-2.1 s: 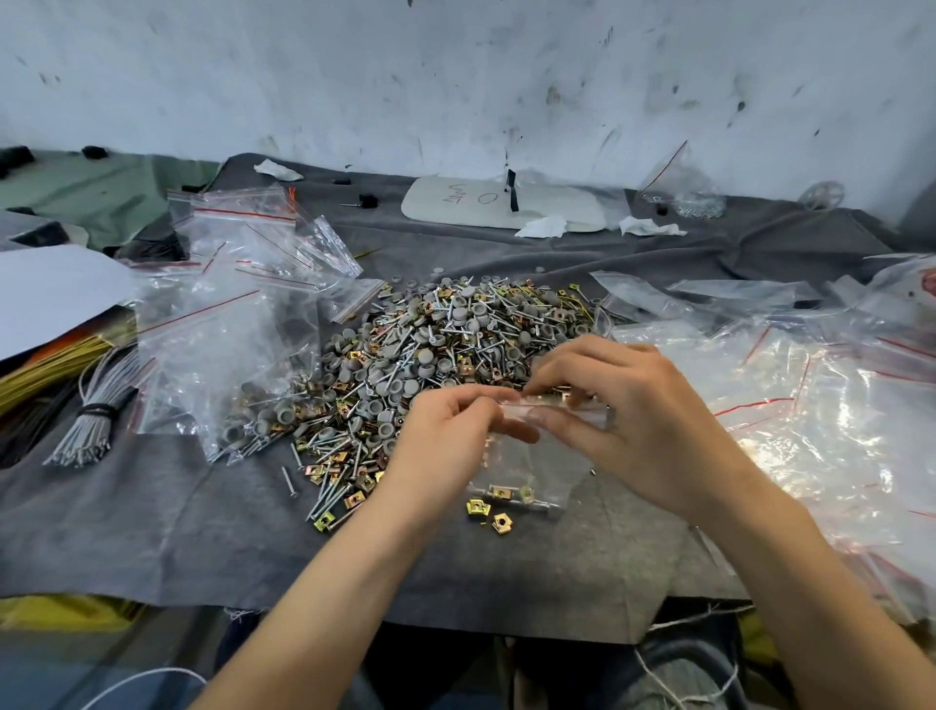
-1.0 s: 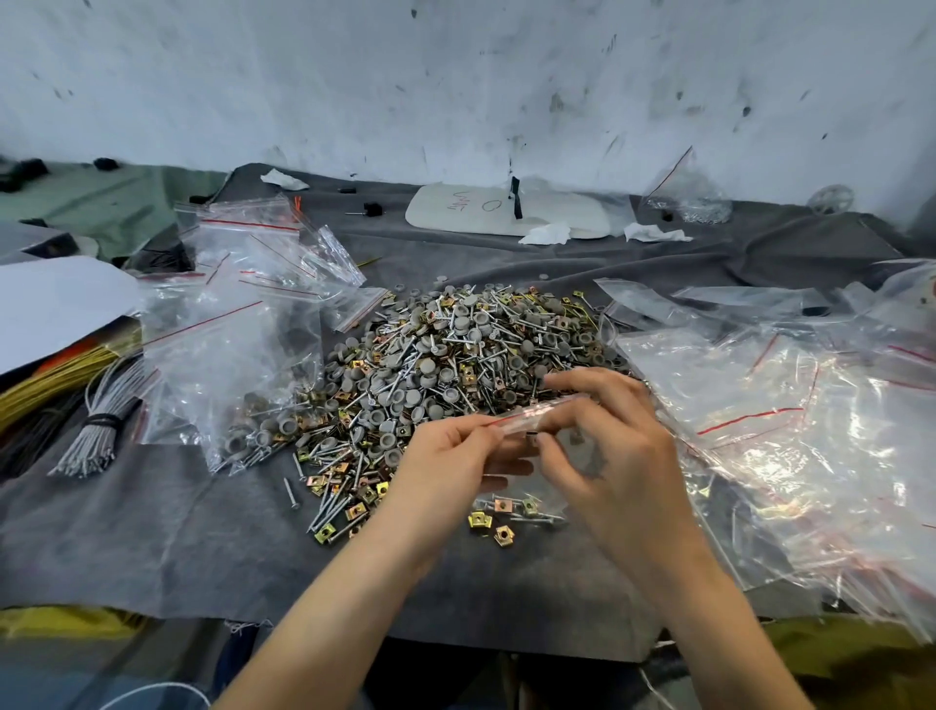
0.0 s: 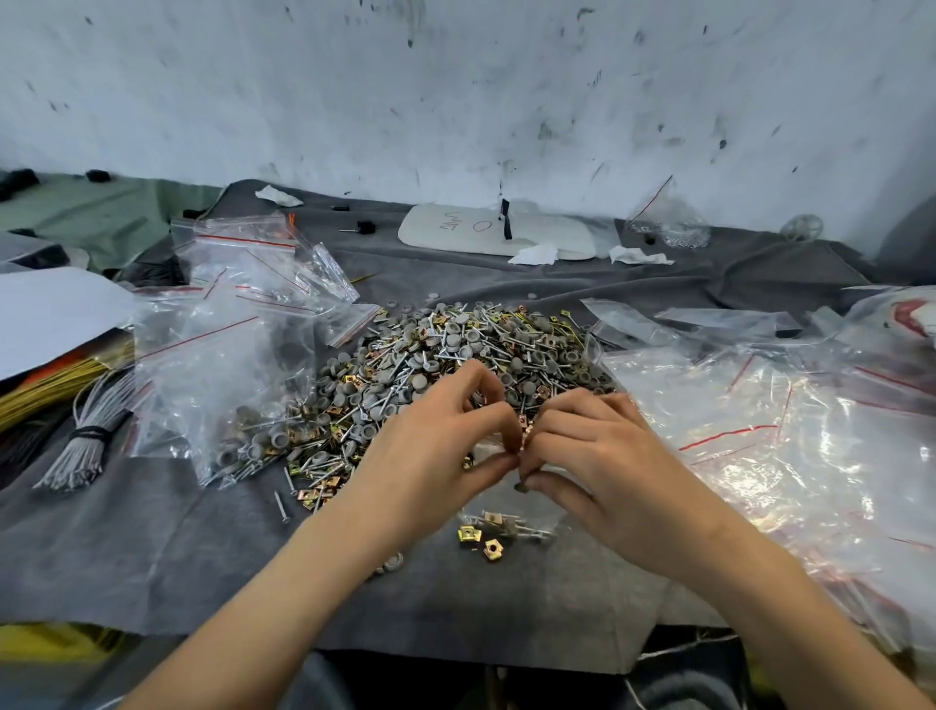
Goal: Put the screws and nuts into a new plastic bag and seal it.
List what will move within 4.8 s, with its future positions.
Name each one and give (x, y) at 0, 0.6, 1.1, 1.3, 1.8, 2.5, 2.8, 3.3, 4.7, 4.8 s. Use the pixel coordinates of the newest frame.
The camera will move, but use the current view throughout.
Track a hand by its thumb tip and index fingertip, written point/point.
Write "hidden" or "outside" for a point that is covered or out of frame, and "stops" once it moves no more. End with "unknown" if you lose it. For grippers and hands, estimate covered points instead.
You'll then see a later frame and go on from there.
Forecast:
clear zip bag with red stripe: (515, 498) (516, 493) (529, 491) (510, 466) (493, 454) (491, 462) (498, 464) (500, 462) (432, 448) (431, 448)
left hand: (521, 460)/(521, 443) (519, 470)/(510, 469) (501, 470)/(510, 472) (486, 448)/(492, 450) (470, 426)/(479, 421) (469, 440)/(478, 434) (487, 444)/(496, 438) (478, 442)/(486, 441) (395, 414)/(411, 407) (394, 413)/(410, 406)
right hand: (524, 481)/(524, 483) (544, 434)/(527, 432) (571, 440)/(559, 428) (551, 431)/(551, 418) (589, 425)/(582, 419) (552, 424)/(556, 414) (527, 398)/(526, 387) (569, 414)/(557, 405) (532, 407)/(526, 399) (532, 393)/(531, 376)

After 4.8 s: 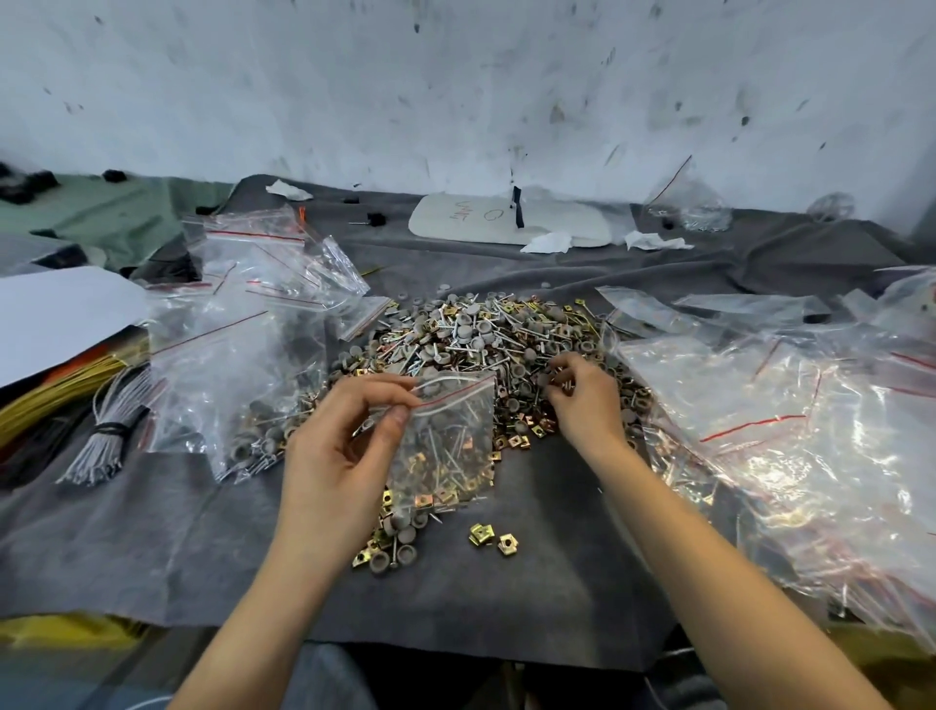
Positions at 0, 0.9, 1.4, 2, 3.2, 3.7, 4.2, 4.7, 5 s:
clear zip bag with red stripe: (442, 442) (472, 454) (472, 450) (484, 453) (472, 466) (505, 439) (515, 464) (496, 469) (492, 477)
grey plastic cap: hidden hidden (623, 446) (623, 446) hidden (632, 444) (619, 406) hidden hidden
left hand: (404, 407)/(420, 400) (455, 423)/(472, 422) (448, 422)/(465, 424) (461, 428)/(474, 425) (458, 428)/(473, 426) (484, 405)/(498, 402) (504, 428)/(505, 432) (469, 424)/(476, 409) (402, 529)/(403, 501)
right hand: (546, 384)/(546, 367) (488, 404)/(473, 385) (530, 425)/(517, 415) (508, 336)/(505, 330) (482, 390)/(471, 367) (647, 450)/(635, 435) (615, 404)/(615, 402) (546, 441)/(533, 432) (528, 456)/(513, 445)

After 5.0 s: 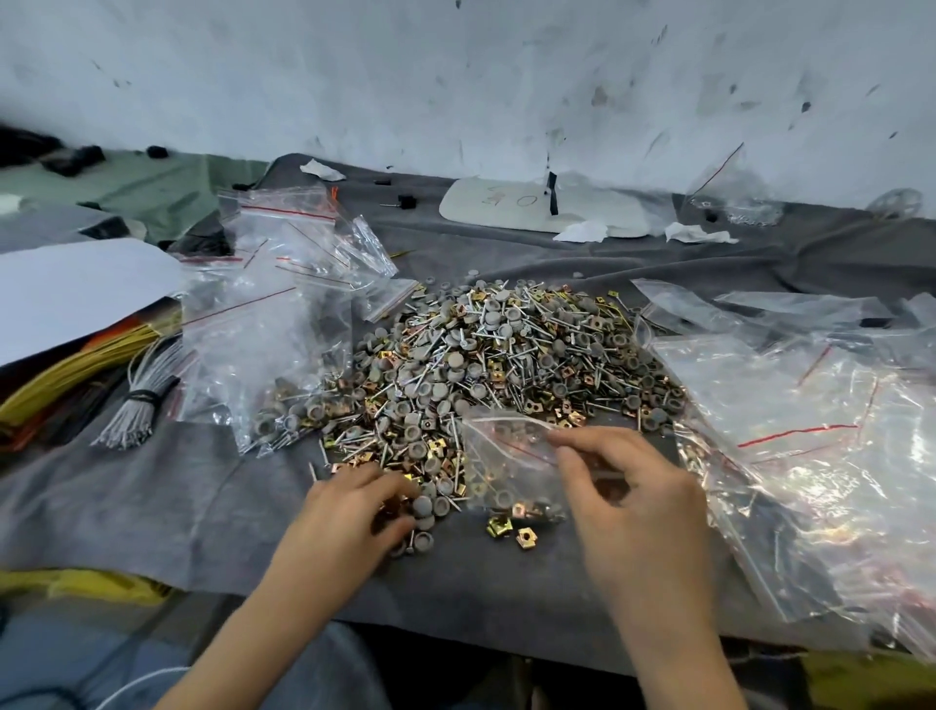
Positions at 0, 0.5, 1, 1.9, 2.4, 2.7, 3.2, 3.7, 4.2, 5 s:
clear zip bag with red stripe: (515, 468) (503, 477) (507, 481) (509, 483) (523, 480) (527, 478) (535, 482) (531, 488) (539, 487) (500, 429)
left hand: (419, 514)/(422, 486) (425, 495)/(428, 467) (498, 449)/(496, 431) (519, 412)/(513, 405) (509, 440)/(496, 430) (486, 413)/(519, 367) (491, 421)/(525, 357) (522, 429)/(547, 358) (532, 433)/(528, 426) (490, 378)/(465, 394)
right hand: (554, 449)/(540, 437) (543, 486)/(522, 460) (532, 475)/(518, 448) (531, 465)/(531, 433) (559, 467)/(550, 417) (572, 459)/(582, 390) (560, 457)/(563, 397) (530, 445)/(536, 442) (545, 451)/(562, 443) (644, 399)/(651, 388)

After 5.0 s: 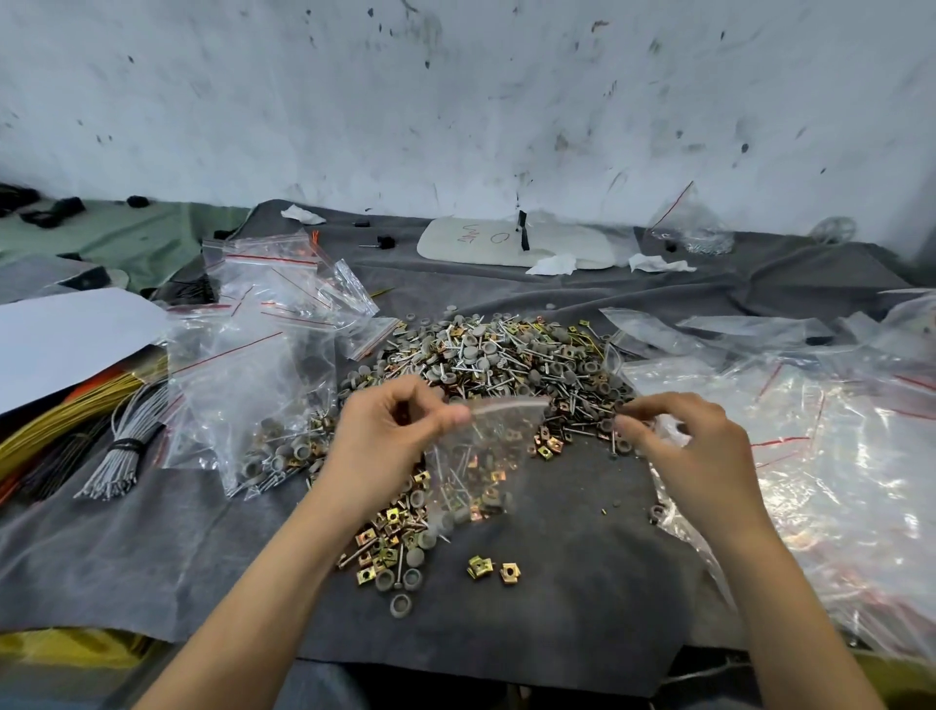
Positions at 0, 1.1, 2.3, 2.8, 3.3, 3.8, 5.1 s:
clear zip bag with red stripe: (480, 458) (108, 534) stops
clear zip bag with red stripe: hidden (601, 493) (524, 518) (333, 523) (449, 609) (521, 588) (435, 539)
brass clip nut: (509, 572) (509, 572) (509, 572) (510, 567) (547, 509) (530, 542) (450, 596)
left hand: (468, 411)/(446, 428) (513, 478)/(546, 488) (499, 504)/(495, 527) (305, 425)/(275, 476) (488, 584)/(459, 583) (511, 584)/(503, 586) (403, 522)/(406, 526)
right hand: (612, 423)/(618, 412) (671, 422)/(651, 431) (554, 442)/(559, 474) (502, 573)/(507, 562) (552, 526)/(551, 502) (536, 548)/(526, 531) (496, 471)/(498, 456)

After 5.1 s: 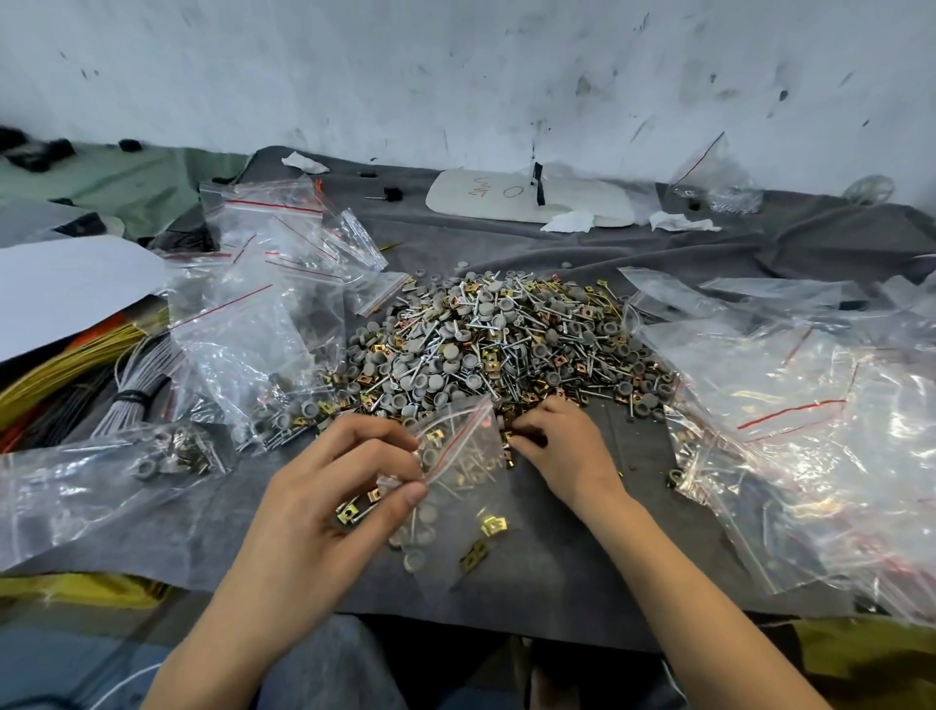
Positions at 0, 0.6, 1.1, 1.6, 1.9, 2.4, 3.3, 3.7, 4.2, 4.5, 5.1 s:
clear zip bag with red stripe: (456, 498) (469, 497) (471, 476) (443, 448) (448, 458) (461, 464) (507, 505) (524, 519) (521, 538) (528, 524) (537, 499)
brass clip nut: (507, 436) (544, 415) hidden hidden hidden hidden hidden hidden hidden hidden hidden
copper-toned clip nut: hidden hidden hidden hidden hidden (547, 383) (534, 432) (534, 447) (531, 474) (529, 472) (531, 495)
yellow-gold clip nut: hidden hidden hidden hidden hidden hidden hidden hidden (553, 478) (584, 428) (572, 453)
left hand: (424, 480)/(426, 484) (463, 485)/(461, 493) (450, 462)/(452, 471) (418, 444)/(425, 444) (427, 451)/(434, 452) (442, 458)/(446, 465) (528, 454)/(519, 405) (521, 456)/(527, 443) (520, 488)/(517, 472) (512, 485)/(514, 475) (543, 508)/(512, 510)
right hand: (510, 431)/(512, 417) (550, 415)/(548, 400) (560, 390)/(553, 358) (506, 417)/(518, 406) (542, 399)/(540, 387) (545, 398)/(552, 383) (525, 460)/(529, 404) (534, 469)/(522, 418) (557, 481)/(527, 457) (588, 431)/(575, 417) (569, 467)/(567, 447)

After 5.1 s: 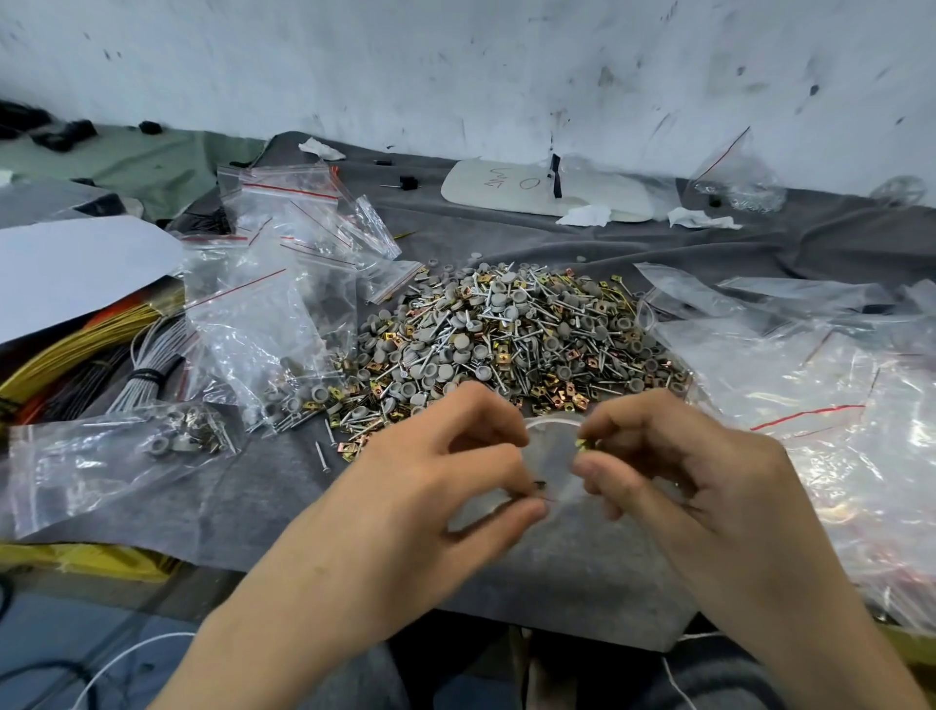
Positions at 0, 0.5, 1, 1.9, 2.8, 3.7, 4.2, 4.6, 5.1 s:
clear zip bag with red stripe: (544, 490) (542, 506) (516, 504) (550, 505) (554, 569) (573, 594) (567, 578) (566, 583) (567, 587)
brass clip nut: hidden hidden hidden (565, 449) (555, 484) (569, 482) (565, 476) (562, 485) (568, 480)
left hand: (550, 500)/(518, 501) (547, 519)/(526, 529) (508, 494)/(497, 509) (549, 476)/(547, 481) (561, 508)/(545, 481) (556, 500)/(569, 484) (557, 496)/(557, 478) (568, 513)/(554, 491) (571, 507)/(558, 493)
right hand: (579, 460)/(578, 439) (676, 365)/(669, 363) (539, 423)/(544, 419) (578, 456)/(565, 434) (557, 508)/(552, 451) (591, 551)/(556, 485) (581, 528)/(561, 475) (577, 531)/(568, 502) (572, 510)/(581, 487)

